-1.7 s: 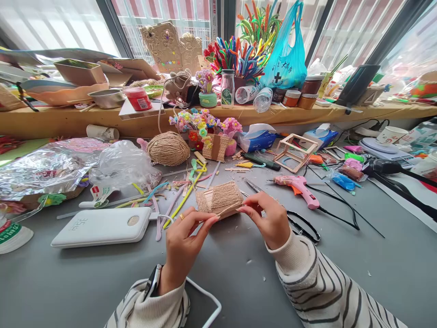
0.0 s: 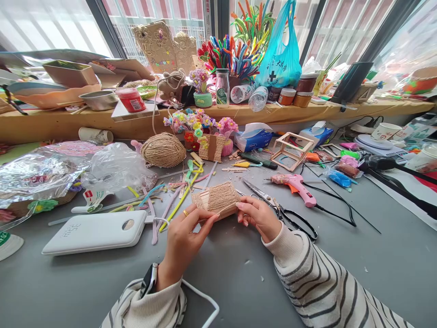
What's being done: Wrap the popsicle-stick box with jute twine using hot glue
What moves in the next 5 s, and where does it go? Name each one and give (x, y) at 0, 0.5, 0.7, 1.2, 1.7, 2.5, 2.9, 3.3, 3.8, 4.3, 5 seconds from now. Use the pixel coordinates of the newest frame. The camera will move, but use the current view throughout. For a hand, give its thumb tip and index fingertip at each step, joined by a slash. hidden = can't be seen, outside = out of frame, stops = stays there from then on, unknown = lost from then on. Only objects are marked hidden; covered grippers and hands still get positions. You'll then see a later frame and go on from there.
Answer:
left hand: (212, 216)/(214, 219) (213, 217)/(213, 219) (213, 216)/(213, 218) (213, 215)/(212, 217) (210, 215)/(210, 216) (206, 212)/(202, 208) (206, 212)/(203, 208) (206, 212)/(203, 207) (209, 212)/(199, 202) (206, 209)/(194, 196) (211, 205)/(198, 187)

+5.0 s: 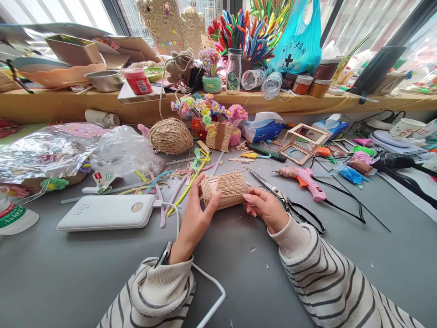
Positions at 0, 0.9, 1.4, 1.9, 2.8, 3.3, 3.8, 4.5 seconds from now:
right hand: (242, 195)/(241, 197) (240, 197)/(241, 197) (239, 196)/(240, 198) (238, 196)/(239, 197) (236, 196)/(235, 192) (233, 197)/(232, 191) (233, 196)/(232, 190) (230, 198)/(231, 190)

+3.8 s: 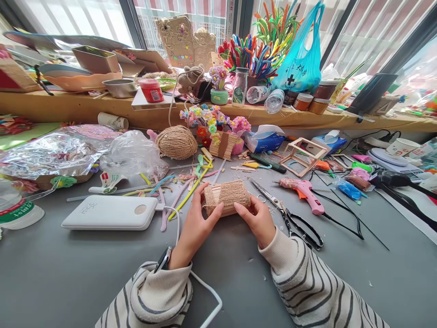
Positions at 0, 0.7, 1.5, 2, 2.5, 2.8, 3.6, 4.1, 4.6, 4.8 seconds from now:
right hand: (235, 204)/(233, 198) (232, 205)/(233, 197) (232, 205)/(232, 198) (234, 206)/(233, 198) (241, 199)/(241, 209) (243, 196)/(246, 211) (248, 192)/(249, 213) (246, 193)/(242, 208) (238, 199)/(235, 205) (239, 199)/(235, 205)

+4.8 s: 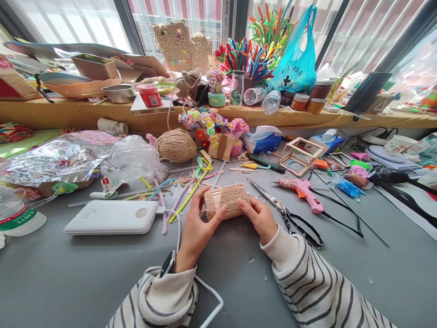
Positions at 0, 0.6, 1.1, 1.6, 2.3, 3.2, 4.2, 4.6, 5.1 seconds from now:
small metal scissors: hidden hidden (258, 202) (258, 202) (258, 202) (252, 204) (261, 192) (250, 207) (231, 224)
left hand: (223, 207)/(211, 189) (226, 206)/(211, 188) (212, 199)/(205, 184) (213, 198)/(208, 185) (203, 205)/(203, 196) (212, 209)/(212, 207) stops
right hand: (239, 201)/(235, 207) (237, 200)/(231, 201) (249, 200)/(248, 186) (225, 226)/(224, 195) (258, 196)/(260, 200) (255, 205)/(255, 201) (258, 199)/(261, 199) (240, 216)/(250, 218) (222, 239)/(229, 241)

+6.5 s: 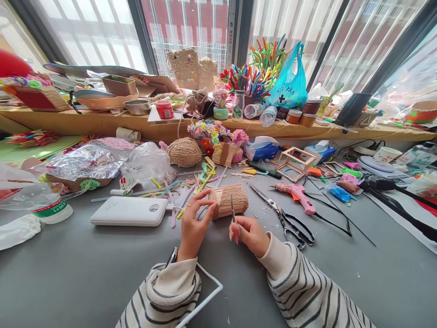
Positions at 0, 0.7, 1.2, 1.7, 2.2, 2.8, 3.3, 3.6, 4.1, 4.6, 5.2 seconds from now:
small metal scissors: (234, 216) (230, 219) (223, 223) (220, 222) stops
right hand: (233, 224)/(234, 237) (243, 221)/(227, 243) (230, 224)/(223, 249) (221, 229)/(216, 246) (214, 230)/(216, 241) (215, 229)/(221, 243) (215, 230)/(221, 243) (215, 230)/(222, 244) (219, 225)/(221, 243) stops

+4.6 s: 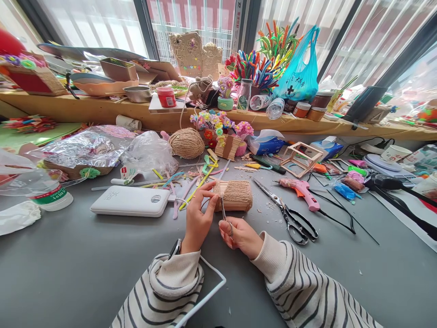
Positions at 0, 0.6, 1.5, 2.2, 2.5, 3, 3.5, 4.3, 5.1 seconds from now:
small metal scissors: (224, 215) (224, 215) (223, 213) (260, 192) (270, 197) (261, 198) stops
left hand: (216, 197)/(216, 199) (217, 197)/(216, 200) (216, 197)/(216, 200) (194, 192)/(194, 189) (209, 191)/(200, 177) (223, 191)/(213, 178) (224, 191)/(212, 178) (231, 217)/(231, 218) (219, 205)/(221, 206)
right hand: (221, 220)/(224, 236) (222, 218)/(223, 235) (223, 218)/(222, 236) (253, 203)/(248, 212) (259, 197)/(264, 201) (261, 199)/(262, 199) (249, 187)/(247, 198) (233, 222)/(231, 212) (257, 197)/(255, 200)

